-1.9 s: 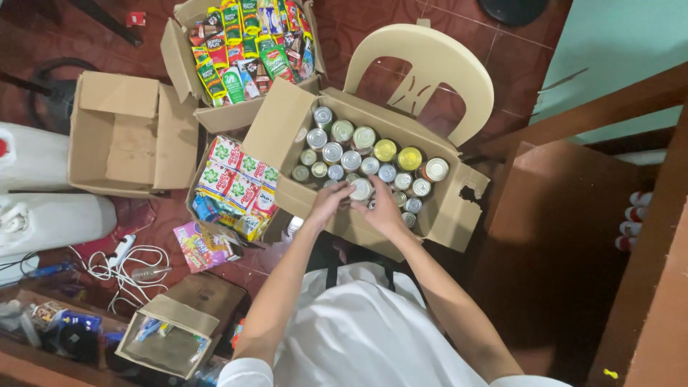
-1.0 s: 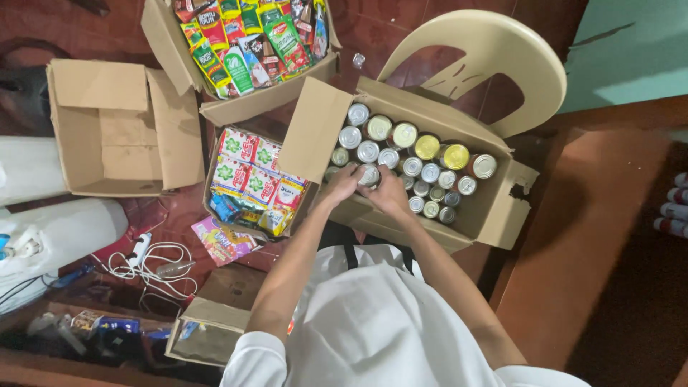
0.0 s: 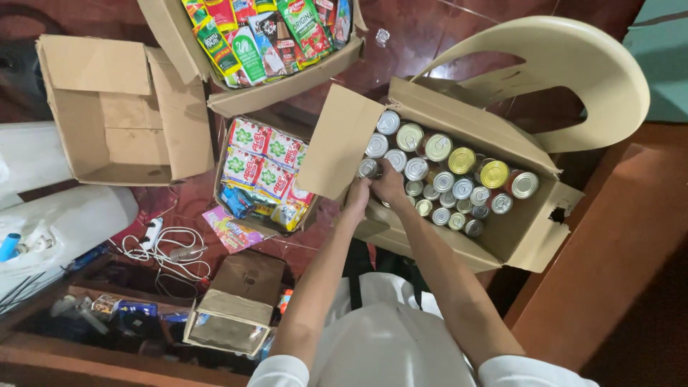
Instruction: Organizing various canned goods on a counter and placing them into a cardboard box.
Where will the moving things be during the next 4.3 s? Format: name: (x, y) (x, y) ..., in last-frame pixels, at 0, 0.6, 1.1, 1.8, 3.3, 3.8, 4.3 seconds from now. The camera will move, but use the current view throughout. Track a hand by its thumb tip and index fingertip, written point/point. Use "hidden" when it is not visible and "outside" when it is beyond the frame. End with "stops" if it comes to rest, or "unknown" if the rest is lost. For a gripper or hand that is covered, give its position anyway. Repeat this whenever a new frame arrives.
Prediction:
small silver-topped can: (369, 169) (370, 167) (406, 188) hidden hidden hidden hidden
left hand: (370, 180)/(372, 178) (374, 185)/(371, 164) (394, 208)/(394, 193) outside outside outside outside
right hand: (367, 178)/(378, 160) (369, 183)/(382, 159) (409, 204)/(416, 191) outside outside outside outside

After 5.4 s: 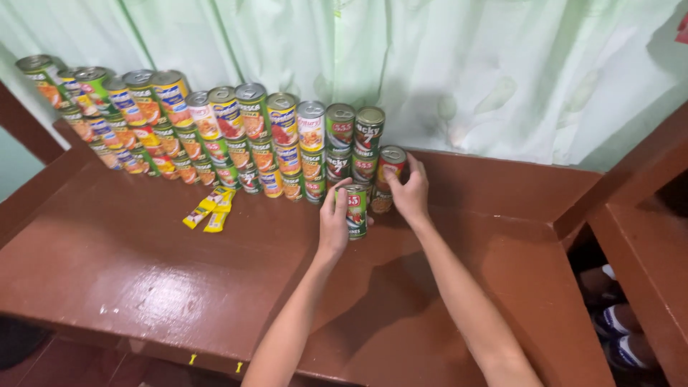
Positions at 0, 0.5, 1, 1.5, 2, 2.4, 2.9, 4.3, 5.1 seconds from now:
green 555 sardines can: (355, 211) (333, 247) (295, 344) outside outside outside outside outside outside
red and yellow can: (390, 167) (403, 199) (353, 284) outside outside outside outside hidden hidden
left hand: (341, 190)/(352, 180) (315, 225)/(330, 215) (270, 315)/(297, 300) outside outside outside outside outside outside
right hand: (386, 168)/(402, 152) (417, 190)/(415, 185) (371, 271)/(351, 270) outside outside outside outside outside outside

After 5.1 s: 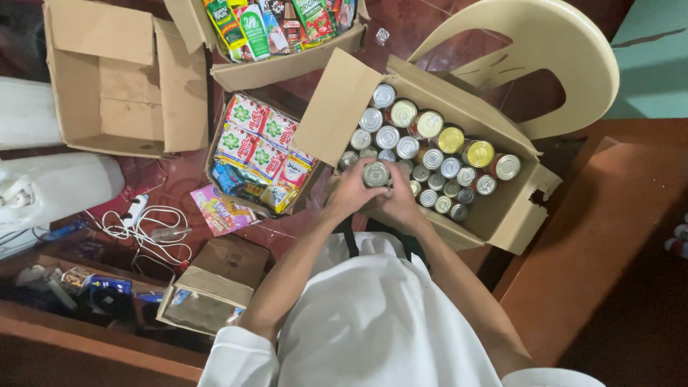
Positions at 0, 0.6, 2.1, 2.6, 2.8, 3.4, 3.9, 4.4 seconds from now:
green 555 sardines can: (375, 175) (381, 163) (370, 159) (382, 162) stops
left hand: (386, 190)/(372, 158) (370, 185)/(360, 167) (363, 186)/(357, 169) (391, 182)/(397, 163) (429, 190)/(439, 175) (594, 346)/(598, 347) outside outside
right hand: (373, 195)/(380, 162) (378, 176)/(391, 152) (373, 171)/(386, 153) (430, 189)/(448, 179) (459, 210)/(487, 200) outside outside outside

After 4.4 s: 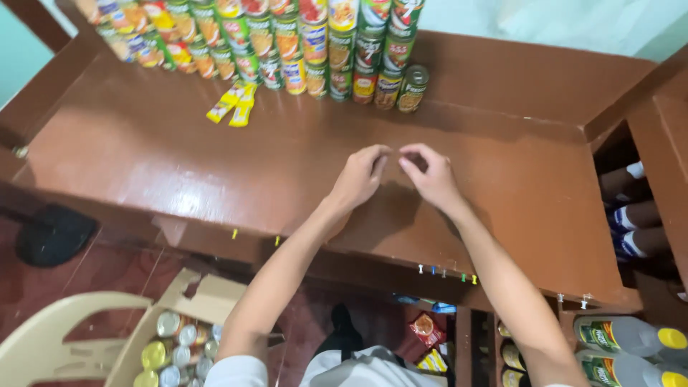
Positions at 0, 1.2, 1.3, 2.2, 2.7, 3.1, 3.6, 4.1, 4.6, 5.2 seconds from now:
green Fresca tuna can: (413, 89) (408, 99) (399, 104) (286, 253) (224, 351) outside outside outside outside outside
left hand: (383, 157)/(387, 151) (395, 107)/(384, 87) (393, 108)/(386, 89) (264, 245)/(275, 227) (216, 359)/(210, 334) outside outside outside outside outside
right hand: (403, 161)/(402, 152) (399, 113)/(411, 101) (395, 117)/(406, 101) (293, 244)/(294, 237) (242, 365)/(242, 333) outside outside outside outside outside

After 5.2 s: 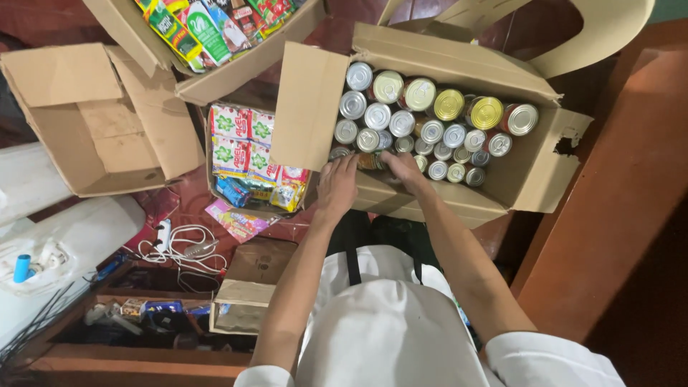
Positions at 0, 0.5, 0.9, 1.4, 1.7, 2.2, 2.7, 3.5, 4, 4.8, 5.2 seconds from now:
green Fresca tuna can: (371, 161) (384, 158) (387, 141) stops
left hand: (351, 173)/(355, 153) (351, 174)/(355, 154) (351, 174)/(355, 154) (352, 176)/(356, 154) (391, 174)/(393, 168) (643, 234)/(656, 229) outside outside outside outside outside
right hand: (383, 157)/(388, 169) (374, 165)/(396, 157) (376, 150)/(401, 134) (385, 170)/(396, 161) (400, 184)/(401, 182) (680, 280)/(681, 262) outside outside outside outside outside

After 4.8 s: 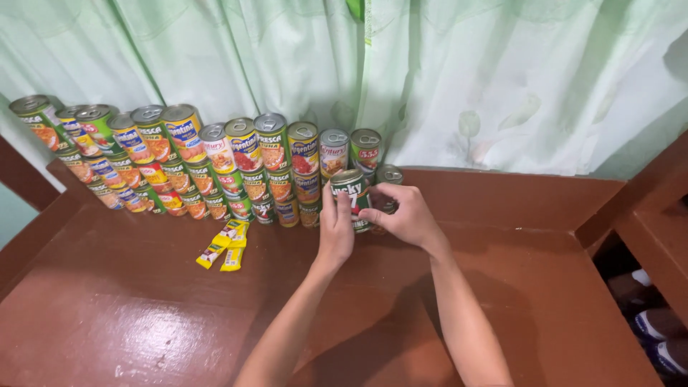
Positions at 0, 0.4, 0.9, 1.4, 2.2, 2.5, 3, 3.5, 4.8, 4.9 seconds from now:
dark green Lucky 7 sardines can: (350, 201) (305, 252) outside outside outside outside outside outside outside outside
left hand: (343, 192)/(343, 177) (278, 238)/(295, 224) outside/(106, 362) outside outside outside outside outside outside outside
right hand: (360, 215)/(369, 197) (316, 266)/(325, 255) outside/(146, 365) outside outside outside outside outside outside outside

